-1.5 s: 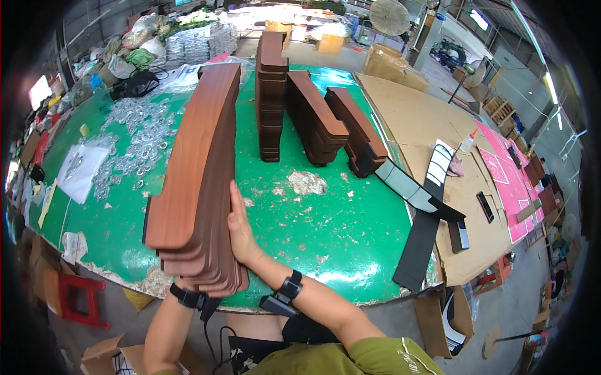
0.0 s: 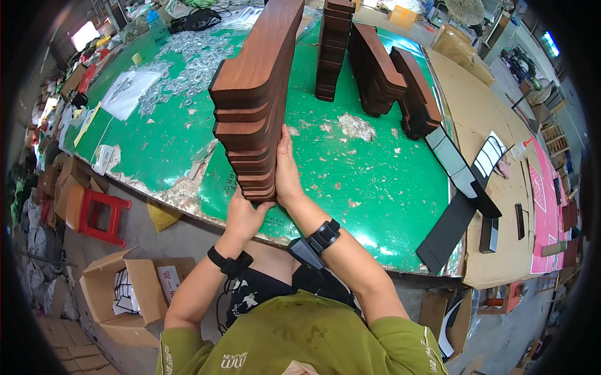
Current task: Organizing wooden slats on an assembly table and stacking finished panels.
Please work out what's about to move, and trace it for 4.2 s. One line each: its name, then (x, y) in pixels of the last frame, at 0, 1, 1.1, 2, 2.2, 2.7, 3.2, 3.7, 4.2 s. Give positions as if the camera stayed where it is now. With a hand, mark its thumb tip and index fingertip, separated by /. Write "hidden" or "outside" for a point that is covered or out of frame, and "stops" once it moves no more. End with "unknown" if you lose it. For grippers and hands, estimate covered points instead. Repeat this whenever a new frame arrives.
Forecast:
tall stack of brown wooden panels: (258, 103) (287, 52) (289, 45) (302, 33) (297, 33) (308, 31) (312, 35) stops
left hand: (271, 202)/(264, 188) (278, 144)/(271, 124) (277, 133)/(268, 112) (290, 104)/(284, 88) (284, 106)/(277, 88) (293, 100)/(286, 81) (273, 109)/(259, 81) (229, 175)/(225, 137) (221, 210)/(222, 173)
right hand: (289, 139)/(284, 128) (285, 189)/(290, 166) (285, 202)/(289, 176) (276, 218)/(277, 196) (272, 219)/(271, 199) (262, 219)/(262, 201) (264, 210)/(263, 196) (276, 210)/(275, 191) (376, 231)/(384, 214)

